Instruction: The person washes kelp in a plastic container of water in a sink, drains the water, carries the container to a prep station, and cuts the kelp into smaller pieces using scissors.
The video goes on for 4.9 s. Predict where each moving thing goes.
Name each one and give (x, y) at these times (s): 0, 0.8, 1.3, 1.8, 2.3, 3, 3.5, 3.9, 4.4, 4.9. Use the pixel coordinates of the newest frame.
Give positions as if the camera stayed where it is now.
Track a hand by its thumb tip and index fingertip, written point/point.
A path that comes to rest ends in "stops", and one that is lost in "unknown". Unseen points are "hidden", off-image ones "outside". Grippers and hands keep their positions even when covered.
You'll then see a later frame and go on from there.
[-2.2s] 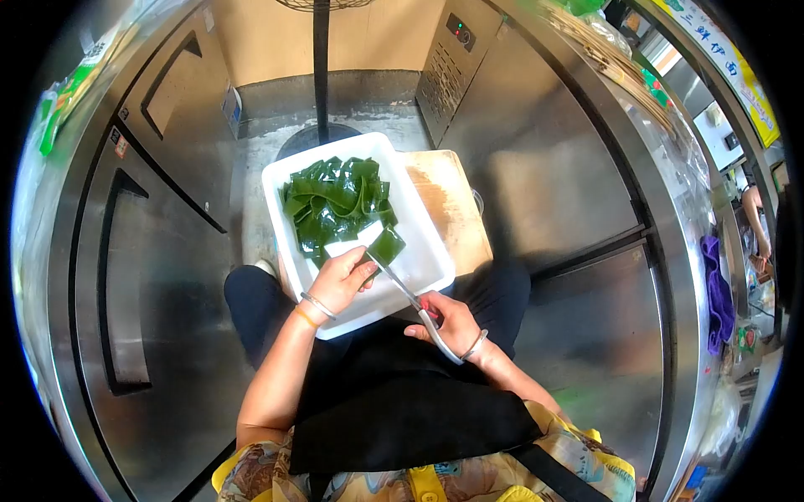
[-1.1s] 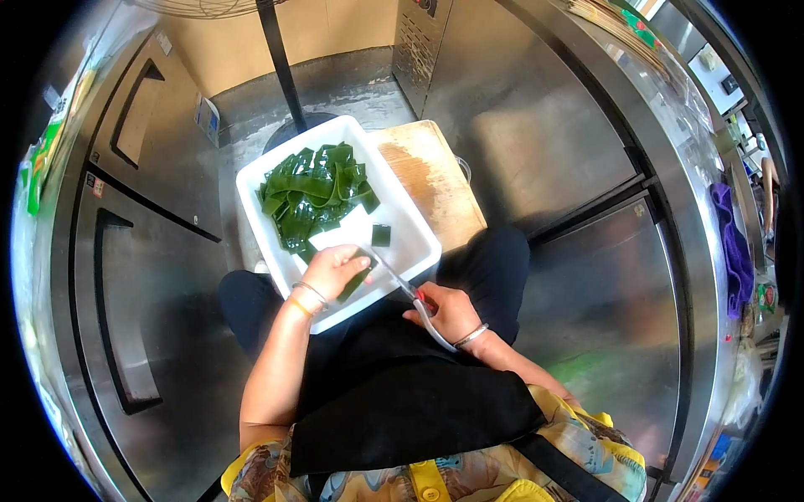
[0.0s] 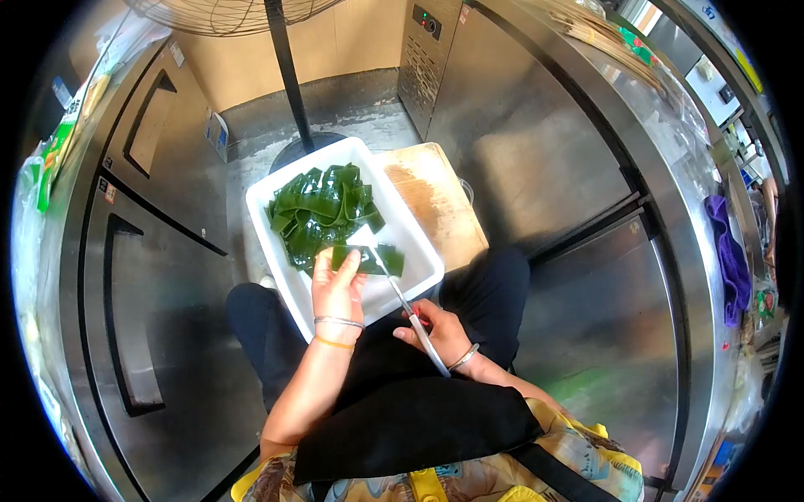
metal scissors: (406, 305) (408, 308) (451, 276) (471, 265) (474, 265) (419, 296) (413, 307) (415, 310) (410, 301) (409, 304)
green kelp strip: hidden hidden hidden hidden (312, 244) (364, 255) (370, 278) (373, 282) (358, 234) (367, 269)
left hand: (353, 254)/(344, 246) (373, 269)/(365, 263) (370, 257)/(372, 237) (344, 265)/(359, 253) (321, 267)/(323, 265) (364, 267)/(367, 254) (377, 283)/(378, 275) (372, 282)/(366, 280) (347, 247)/(343, 232) (373, 272)/(367, 262)
right hand: (396, 333)/(410, 316) (399, 332)/(418, 321) (435, 301)/(438, 300) (462, 282)/(456, 279) (461, 283)/(456, 278) (414, 320)/(419, 305) (404, 331)/(415, 313) (410, 330)/(425, 319) (404, 327)/(411, 311) (398, 323)/(411, 308)

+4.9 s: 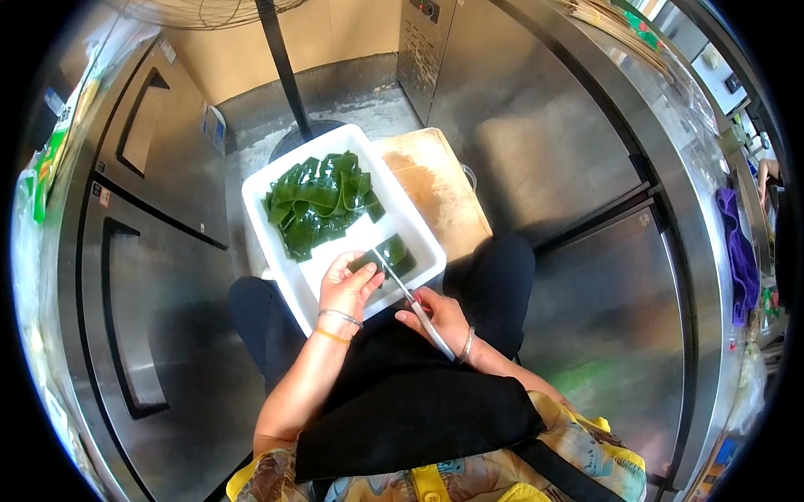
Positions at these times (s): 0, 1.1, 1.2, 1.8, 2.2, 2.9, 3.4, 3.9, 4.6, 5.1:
metal scissors: (410, 297) (447, 271) (446, 272) (420, 294) (409, 297) (414, 304) (417, 300) (408, 299) (442, 282) (454, 265)
green kelp strip: hidden (325, 187) (321, 177) (359, 233) (369, 270) (372, 282) (350, 234) (363, 261) (364, 267) hidden
left hand: (371, 265)/(365, 255) (330, 200)/(330, 193) (315, 185)/(314, 179) (352, 238)/(353, 227) (370, 266)/(370, 260) (375, 274)/(374, 266) (339, 240)/(335, 225) (366, 264)/(358, 253) (360, 276)/(372, 253) (358, 231)/(366, 212)
right hand: (399, 318)/(412, 302) (435, 292)/(437, 293) (434, 292)/(436, 293) (411, 315)/(415, 294) (399, 320)/(410, 303) (406, 325)/(420, 313) (407, 322)/(416, 309) (398, 322)/(405, 304) (429, 299)/(433, 298) (444, 282)/(445, 287)

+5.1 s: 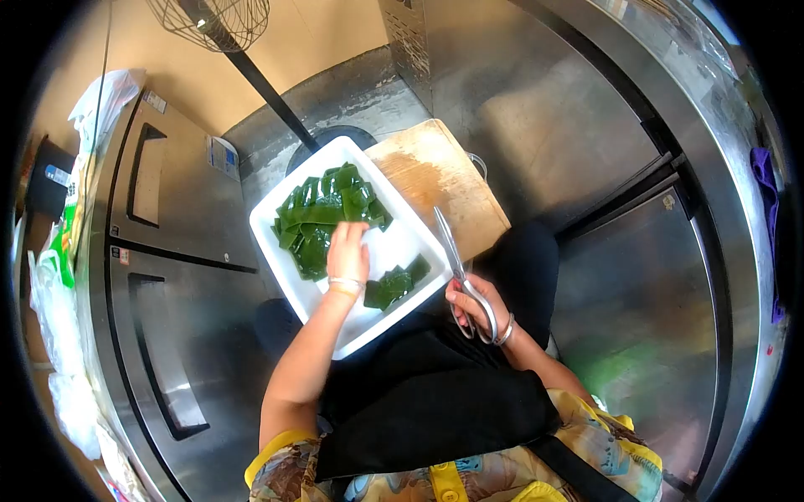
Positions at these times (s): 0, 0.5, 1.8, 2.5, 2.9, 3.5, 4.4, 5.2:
metal scissors: (459, 272) (448, 286) (406, 323) (395, 316) (398, 323) (415, 316) (429, 293) (408, 319)
green kelp strip: (350, 206) (334, 214) (324, 296) (352, 288) (357, 299) (358, 297) hidden hidden
green kelp strip: hidden hidden hidden hidden hidden hidden (321, 214) (334, 248)
left hand: (361, 246)/(365, 227) (322, 215)/(320, 211) (317, 284)/(307, 259) (343, 299)/(339, 284) (351, 303)/(346, 292) (346, 298)/(358, 278) (316, 222)/(322, 208) (322, 261)/(325, 248)
right hand: (448, 293)/(452, 297) (438, 315)/(437, 300) (398, 347)/(414, 335) (387, 342)/(395, 329) (388, 344)/(396, 326) (407, 339)/(413, 331) (421, 317)/(425, 315) (405, 351)/(408, 330)

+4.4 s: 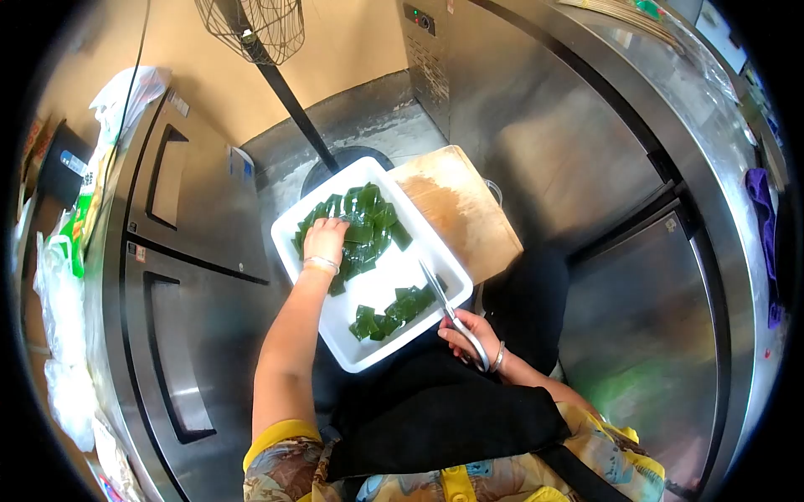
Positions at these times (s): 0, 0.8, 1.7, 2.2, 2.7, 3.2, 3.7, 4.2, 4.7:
metal scissors: (448, 310) (430, 334) (435, 345) (433, 330) (423, 330) (425, 333) (431, 337) (464, 301) (462, 300)
green kelp strip: (344, 231) (363, 263) (388, 321) (356, 279) (389, 295) (392, 302) (383, 311) (390, 271) hidden
left hand: (339, 238)/(345, 225) (351, 274)/(355, 263) (388, 312)/(384, 303) (332, 273)/(331, 257) (379, 300)/(367, 290) (385, 305)/(374, 305) (380, 311)/(368, 307) (382, 280)/(393, 262) (333, 238)/(340, 223)
right hand: (440, 332)/(443, 331) (426, 364)/(429, 345) (428, 364)/(442, 351) (428, 357)/(435, 347) (413, 348)/(418, 339) (415, 352)/(422, 339) (423, 355)/(434, 347) (452, 317)/(455, 316) (452, 318)/(454, 317)

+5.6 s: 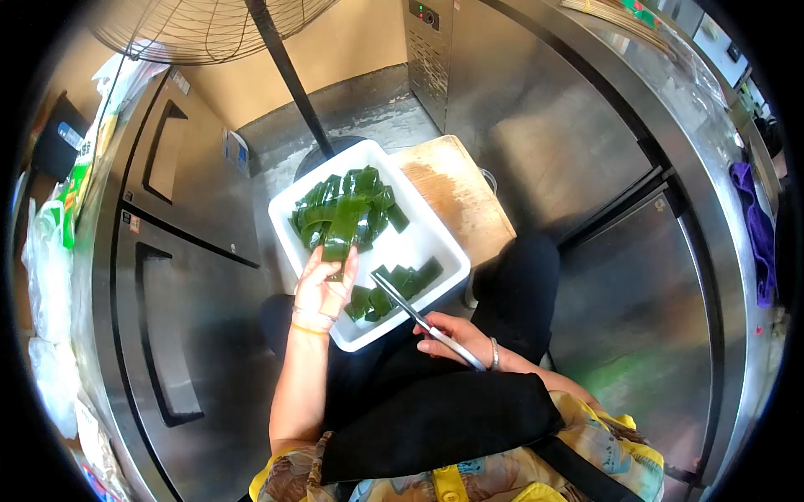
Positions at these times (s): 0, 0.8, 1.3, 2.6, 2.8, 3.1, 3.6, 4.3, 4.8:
metal scissors: (420, 320) (419, 319) (419, 320) (423, 321) (421, 321) (422, 321) (451, 288) (451, 287) (442, 295)
green kelp strip: (342, 230) (380, 290) (383, 291) (380, 293) (378, 296) (378, 296) (385, 266) hidden hidden
left hand: (335, 266)/(331, 239) (368, 285)/(365, 285) (374, 293)/(370, 294) (376, 293)/(374, 279) (380, 295)/(374, 286) (380, 295)/(375, 287) (368, 275)/(389, 254) (334, 219)/(345, 206) (332, 226)/(338, 211)
right hand: (421, 349)/(418, 336) (411, 341)/(417, 326) (411, 340)/(419, 329) (416, 341)/(428, 328) (414, 342)/(425, 328) (415, 341)/(428, 329) (442, 307)/(445, 304) (443, 305)/(446, 304) (435, 316)/(441, 312)

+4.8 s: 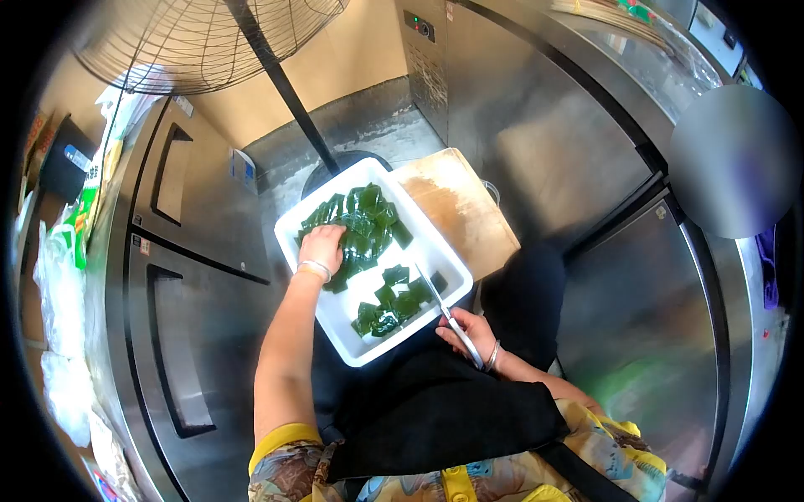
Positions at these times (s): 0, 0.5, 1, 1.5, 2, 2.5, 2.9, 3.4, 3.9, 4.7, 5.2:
metal scissors: (445, 310) (444, 319) (439, 324) (447, 330) (444, 330) (436, 336) (439, 328) (471, 290) (468, 292) (427, 325) (418, 330)
green kelp strip: (347, 233) (353, 232) (401, 293) (400, 299) (386, 287) (389, 309) (394, 301) hidden hidden hidden hidden
green kelp strip: hidden hidden hidden hidden hidden hidden hidden hidden (387, 214) (368, 263) (382, 299)
left hand: (337, 244)/(342, 230) (348, 242)/(352, 234) (393, 302)/(401, 295) (400, 299)/(404, 297) (389, 301)/(393, 266) (395, 313)/(385, 282) (391, 312)/(386, 287) (399, 288)/(418, 276) (396, 221)/(383, 211) (358, 290)/(354, 255) (373, 302)/(369, 293)
right hand: (438, 331)/(444, 327) (437, 342)/(441, 335) (431, 347)/(436, 325) (441, 348)/(452, 340) (436, 349)/(445, 340) (430, 355)/(445, 343) (436, 345)/(447, 339) (460, 309)/(464, 313) (458, 311)/(461, 312) (428, 352)/(423, 342) (410, 349)/(424, 331)

